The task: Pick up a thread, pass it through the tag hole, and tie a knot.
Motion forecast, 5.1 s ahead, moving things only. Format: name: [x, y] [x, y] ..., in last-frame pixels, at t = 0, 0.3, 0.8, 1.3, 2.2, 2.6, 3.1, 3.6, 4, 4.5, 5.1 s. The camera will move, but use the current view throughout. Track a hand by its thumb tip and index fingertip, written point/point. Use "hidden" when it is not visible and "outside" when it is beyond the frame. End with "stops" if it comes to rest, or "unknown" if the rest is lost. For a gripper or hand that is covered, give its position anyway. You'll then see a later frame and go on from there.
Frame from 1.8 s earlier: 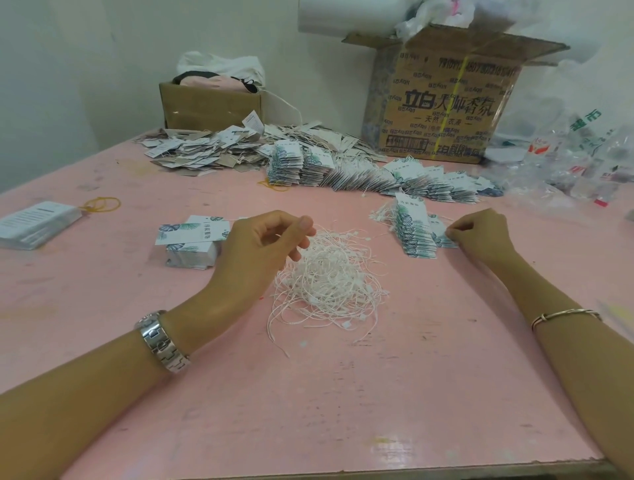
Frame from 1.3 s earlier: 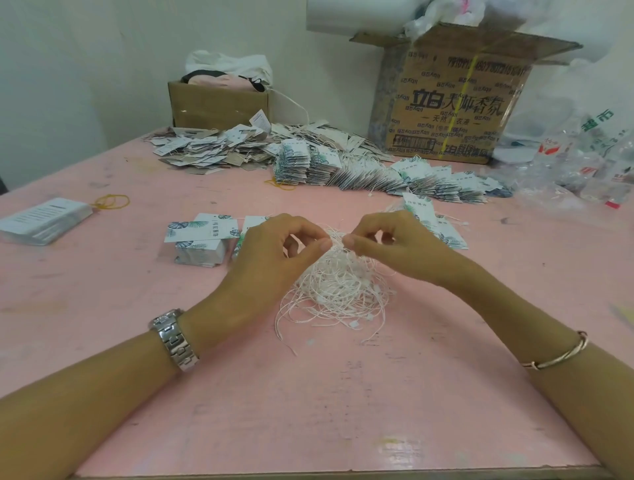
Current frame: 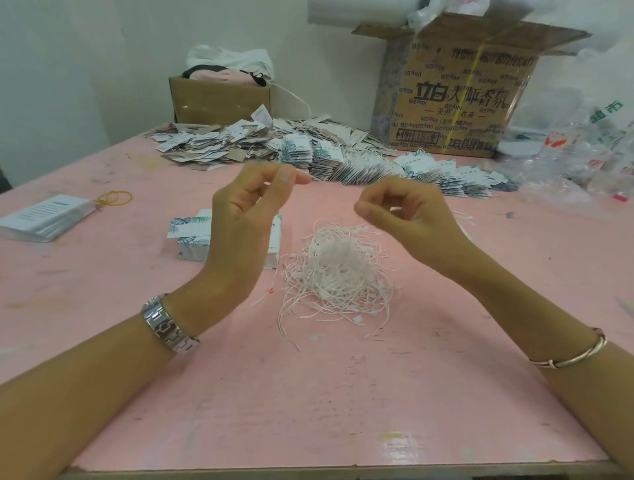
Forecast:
white thread: [332, 196] [345, 187] [347, 180] [340, 223] [371, 191] [362, 199] [361, 203] [346, 219] [347, 210] [359, 203] [353, 212]
leaf-print paper tag: [274, 233] [274, 233] [274, 233] [274, 233] [274, 233] [264, 233] [268, 231] [267, 231] [326, 219] [339, 226] [335, 233]
leaf-print paper tag: [193, 227] [193, 227] [193, 227] [193, 227] [193, 227] [193, 227] [193, 227] [193, 227] [193, 227] [193, 227] [206, 219]
left hand: [289, 167]/[306, 175] [295, 177]/[315, 184] [303, 187]/[320, 201] [313, 199]/[333, 214] [299, 220]/[283, 215] [276, 258]/[270, 229] [272, 244]/[269, 233] [282, 244]/[268, 235] [320, 212]/[308, 219] [240, 197]/[221, 190] [201, 201]/[170, 213]
right hand: [357, 209]/[358, 213] [371, 191]/[369, 191] [388, 177]/[386, 176] [356, 240]/[353, 242] [371, 194]/[373, 195] [361, 207]/[365, 208] [354, 217]/[354, 217] [344, 228]/[349, 228] [347, 214]/[351, 214] [354, 213]/[360, 217] [347, 220]/[354, 223]

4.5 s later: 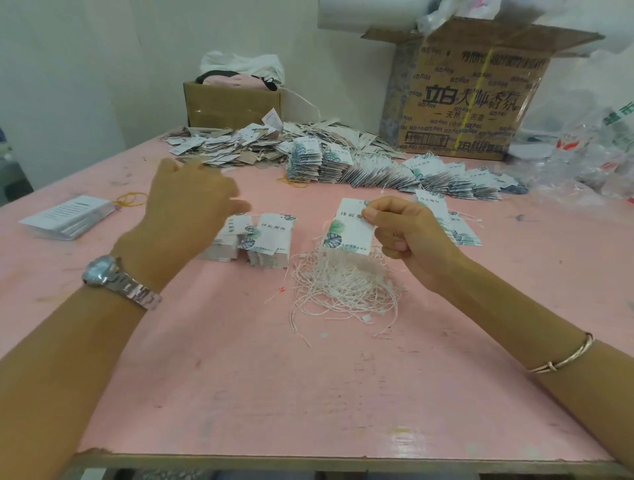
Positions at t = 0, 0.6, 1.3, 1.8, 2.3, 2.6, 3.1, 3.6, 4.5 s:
white thread: [369, 205] [363, 214] hidden hidden hidden hidden hidden hidden [350, 229]
leaf-print paper tag: [350, 227] [346, 234] hidden hidden hidden hidden hidden hidden [348, 249]
leaf-print paper tag: [234, 225] [223, 220] [335, 214] [335, 231] [330, 237] [338, 245] [338, 245] [335, 253] [329, 269]
left hand: [253, 198]/[235, 192] [215, 202]/[186, 214] [310, 200]/[298, 223] [322, 209]/[324, 208] [326, 211]/[329, 210] [339, 219]/[341, 218] [339, 216]/[341, 219] [339, 218]/[331, 201] [344, 226]/[338, 227]
right hand: [363, 215]/[369, 218] [357, 222]/[363, 224] [360, 212]/[364, 214] [356, 220]/[358, 221] [361, 209]/[364, 207] [362, 217]/[360, 208] [365, 213]/[363, 204] [352, 223]/[350, 216] [363, 230]/[357, 237]

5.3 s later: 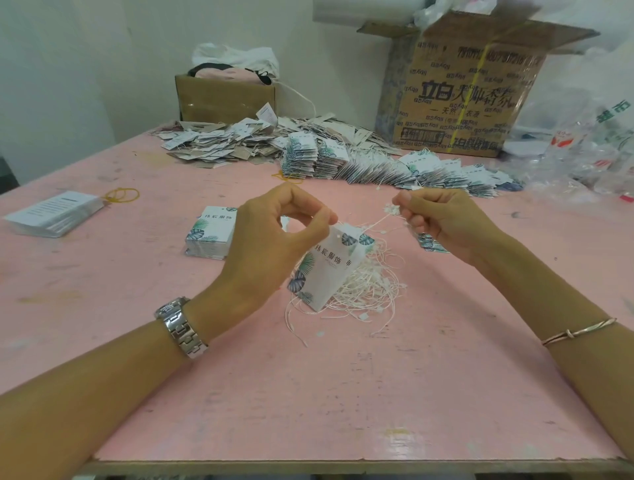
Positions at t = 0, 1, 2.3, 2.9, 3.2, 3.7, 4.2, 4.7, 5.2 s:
white thread: [374, 222] [352, 217] [350, 227] [350, 230] [351, 232] [348, 234] [344, 232] [353, 220] [372, 206]
left hand: [328, 214]/[326, 217] [348, 224]/[347, 225] [348, 234]/[348, 238] [349, 236]/[348, 240] [350, 238]/[350, 241] [353, 242]/[348, 240] [346, 240]/[343, 240] [351, 227]/[341, 203] [342, 239]/[354, 222]
right hand: [403, 197]/[392, 204] [368, 215]/[354, 208] [357, 222]/[354, 227] [356, 227]/[352, 231] [354, 229]/[350, 233] [354, 230]/[351, 236] [348, 232]/[346, 234] [361, 218]/[359, 227] [392, 178]/[394, 186]

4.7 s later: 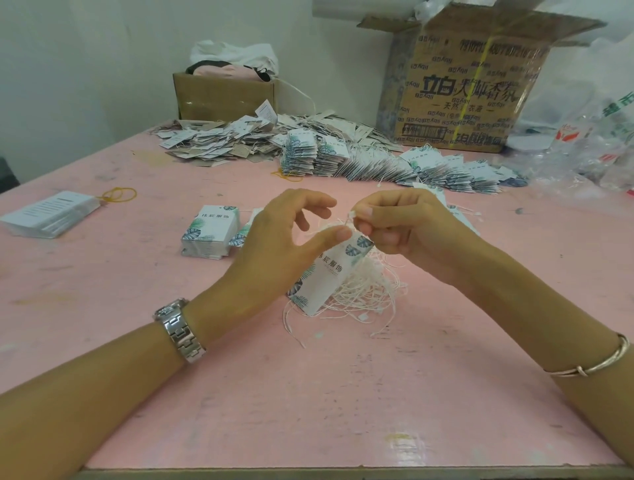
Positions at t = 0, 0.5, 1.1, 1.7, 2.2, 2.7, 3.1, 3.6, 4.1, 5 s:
white thread: [352, 218] [371, 204] hidden hidden hidden hidden hidden hidden hidden hidden
leaf-print paper tag: [329, 271] [336, 266] [340, 235] [317, 210] [418, 155] [462, 211] [469, 210] [460, 222] stops
white thread: hidden hidden hidden hidden hidden hidden hidden hidden [344, 227] [361, 186]
left hand: [350, 226]/[339, 200] [340, 238]/[353, 220] [326, 208]/[330, 203] [293, 189]/[291, 187] [301, 188]/[307, 193] [314, 194]/[317, 198] [318, 196]/[320, 201] [326, 203]/[324, 209] [335, 230]/[338, 227] [329, 206]/[331, 210]
right hand: [359, 215]/[357, 225] [391, 175]/[393, 182] [372, 214]/[368, 213] [343, 226]/[351, 214] [437, 172]/[438, 163] [482, 212]/[483, 209] [491, 213]/[492, 210] [477, 218]/[475, 217] [352, 227]/[362, 237] [394, 174]/[396, 189]

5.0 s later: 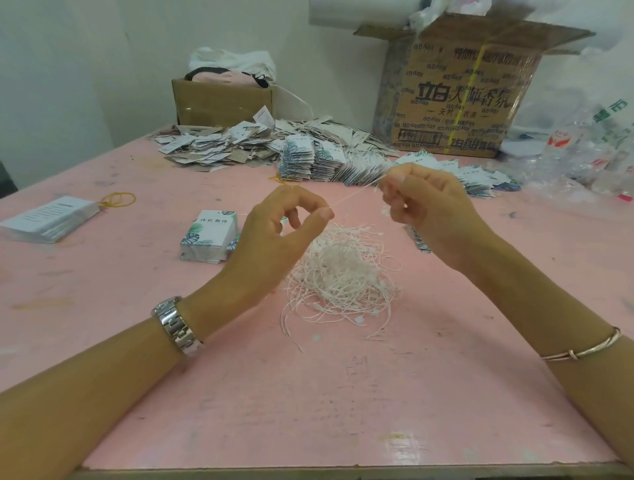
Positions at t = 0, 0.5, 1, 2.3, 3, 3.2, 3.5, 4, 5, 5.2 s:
white thread: [357, 192] [412, 193] [421, 142] [336, 222] [347, 213] [347, 213] [349, 217] hidden hidden hidden
leaf-print paper tag: [249, 232] [249, 232] [249, 232] [265, 233] [253, 186] [325, 218] [336, 210] [337, 222] [334, 231] [335, 232]
left hand: [325, 211]/[328, 215] [341, 233]/[344, 237] [347, 241]/[348, 243] [269, 271]/[268, 233] [263, 161]/[252, 169] [313, 206]/[300, 214] [339, 231]/[321, 241] [230, 197]/[189, 192] [201, 211]/[154, 225] [196, 205]/[158, 223]
right hand: [388, 180]/[390, 194] [426, 144]/[422, 159] [426, 141]/[432, 171] [348, 224]/[338, 227] [349, 213]/[349, 222] [351, 213]/[350, 218] [351, 218]/[349, 221] [355, 214]/[355, 218] [349, 220]/[348, 224] [350, 220]/[348, 224]

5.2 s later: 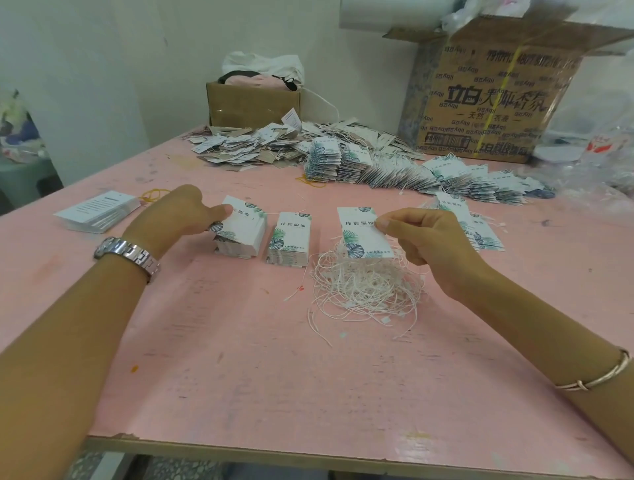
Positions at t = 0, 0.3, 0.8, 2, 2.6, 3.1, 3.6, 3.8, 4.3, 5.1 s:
white thread: hidden hidden hidden [409, 219] hidden hidden hidden hidden [383, 210] [392, 231]
leaf-print paper tag: [366, 233] [364, 234] [362, 230] hidden hidden hidden hidden hidden hidden [386, 240]
leaf-print paper tag: [240, 221] [240, 220] [333, 199] [365, 215] [386, 239] [391, 237] [383, 242] [377, 249] [372, 257] [363, 260]
left hand: [229, 203]/[195, 219] [231, 204]/[193, 220] [319, 191]/[317, 213] [357, 205]/[343, 225] [377, 230]/[365, 244] [377, 228]/[364, 244] [374, 212]/[365, 235] [373, 208]/[357, 193] [376, 215]/[379, 210] [363, 221]/[355, 222]
right hand: [379, 221]/[377, 225] [378, 223]/[377, 226] [379, 220]/[377, 220] [379, 215]/[376, 215] [401, 201]/[394, 196] [398, 203]/[393, 198] [391, 211]/[384, 209] [381, 214]/[380, 213] [382, 219]/[372, 222] [401, 233]/[395, 236]

